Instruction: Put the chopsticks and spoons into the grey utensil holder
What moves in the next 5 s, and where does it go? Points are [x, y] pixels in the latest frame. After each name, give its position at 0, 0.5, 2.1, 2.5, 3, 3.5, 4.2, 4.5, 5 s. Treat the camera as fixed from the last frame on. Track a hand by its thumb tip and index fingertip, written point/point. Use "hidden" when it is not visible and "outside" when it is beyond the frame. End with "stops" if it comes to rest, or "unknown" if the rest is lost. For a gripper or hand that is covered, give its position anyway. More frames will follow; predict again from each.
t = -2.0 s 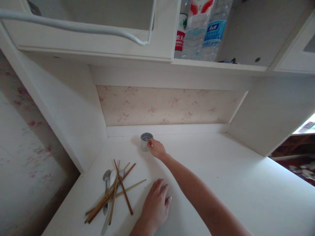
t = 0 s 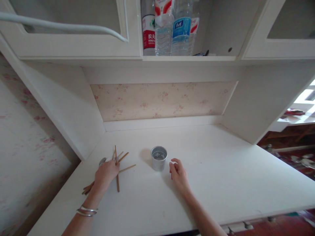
dark wooden chopstick: [117, 169] [143, 131] [160, 144] stops
light wooden chopstick: [107, 174] [107, 174] [107, 174] [108, 174] [109, 170] [147, 130] [163, 139] [161, 143] [160, 142]
left hand: [119, 162]/[116, 168] [144, 129]/[146, 131] [161, 166]/[152, 149] [160, 167]/[155, 152] stops
right hand: [171, 163]/[170, 162] [171, 162]/[170, 161] [141, 168]/[140, 167] [106, 171]/[110, 168] [105, 173]/[105, 166] [142, 138]/[145, 129] [162, 141]/[160, 143] [160, 144]/[158, 147] [159, 147]/[157, 148]

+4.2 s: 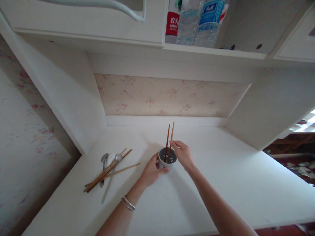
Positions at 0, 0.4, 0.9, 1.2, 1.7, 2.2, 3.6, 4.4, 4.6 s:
light wooden chopstick: [107, 169] [107, 169] [107, 169] [107, 169] [107, 169] [107, 169] [107, 169] [118, 159] [119, 151]
long thin metal spoon: [111, 177] [111, 177] [111, 177] [111, 177] [111, 177] [111, 177] [128, 169] [126, 172] [126, 172]
left hand: [171, 171]/[166, 153] [170, 170]/[165, 153] [170, 171]/[164, 153] [170, 170]/[164, 153] [170, 170]/[166, 154] [171, 171]/[169, 155] [129, 168]/[129, 171] [119, 158]/[117, 163] [121, 150]/[120, 154]
right hand: [171, 141]/[169, 143] [170, 144]/[166, 147] [168, 147]/[165, 148] stops

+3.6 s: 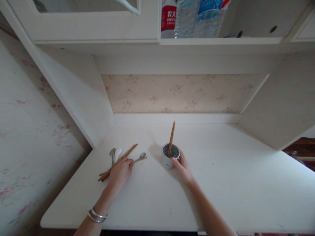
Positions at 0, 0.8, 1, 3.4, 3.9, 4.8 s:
light wooden chopstick: [118, 162] [123, 153] [124, 146] [167, 142] stops
left hand: [132, 162]/[133, 165] [124, 153]/[122, 157] [126, 144]/[125, 149] [171, 164]/[164, 146] unknown

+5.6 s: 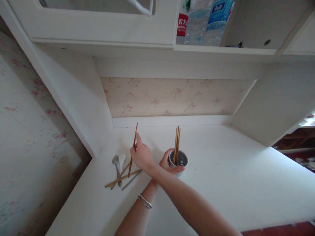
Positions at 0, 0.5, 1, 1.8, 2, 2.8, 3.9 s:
dark wooden chopstick: [133, 149] [193, 124] [180, 145] stops
light wooden chopstick: [125, 169] [125, 169] [125, 169] [125, 169] [125, 169] [128, 163] [175, 137]
left hand: [183, 169]/[173, 149] [185, 169]/[175, 150] [185, 168]/[175, 150] [184, 168]/[176, 148] [185, 169]/[177, 148] [136, 157]/[132, 158] [177, 131]/[176, 134]
right hand: [134, 148]/[136, 133] [194, 122]/[191, 123] [182, 143]/[178, 147] [183, 145]/[179, 141] [184, 157]/[182, 145] [182, 161]/[179, 151] [182, 161]/[179, 151]

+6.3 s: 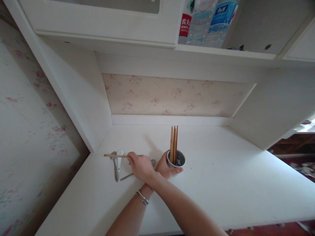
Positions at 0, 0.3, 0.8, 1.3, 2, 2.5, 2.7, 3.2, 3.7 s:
light wooden chopstick: [128, 157] [139, 159] [190, 132] [179, 144] stops
long thin metal spoon: [134, 174] [134, 174] [134, 174] [134, 174] [134, 174] [142, 169] [141, 169] [157, 146] [173, 148]
left hand: [183, 170]/[175, 152] [182, 171]/[174, 152] [183, 170]/[176, 152] [183, 170]/[175, 151] [184, 171]/[179, 151] [155, 167]/[156, 159] [144, 168]/[144, 169] [161, 145]/[158, 147] [175, 146]/[173, 148]
right hand: [129, 159]/[128, 158] [140, 152]/[135, 150] [190, 131]/[187, 131] [179, 143]/[175, 146] [177, 162]/[179, 146] [176, 165]/[178, 150] stops

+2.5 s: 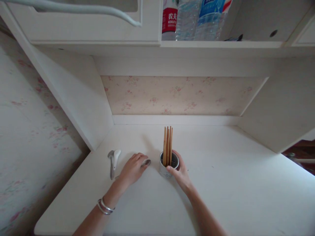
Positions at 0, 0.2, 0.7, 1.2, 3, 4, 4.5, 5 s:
grey utensil holder: [169, 164] [169, 164] [170, 165] [171, 165] hidden [166, 166] [166, 166] [161, 168]
long thin metal spoon: [134, 168] [134, 169] [147, 147] [163, 148] [162, 153] stops
short metal soup spoon: [112, 164] [112, 164] [112, 164] [112, 164] [112, 164] [108, 161] [104, 157] [158, 145]
left hand: [147, 167]/[149, 160] [138, 168]/[138, 169] [150, 146]/[148, 147] [166, 147]/[164, 148] unknown
right hand: [167, 166]/[172, 151] [166, 166]/[172, 151] [168, 166]/[174, 152] [168, 167]/[174, 152] [112, 164]/[113, 164] [107, 166]/[108, 162] [105, 165]/[104, 157] [155, 146]/[155, 148]

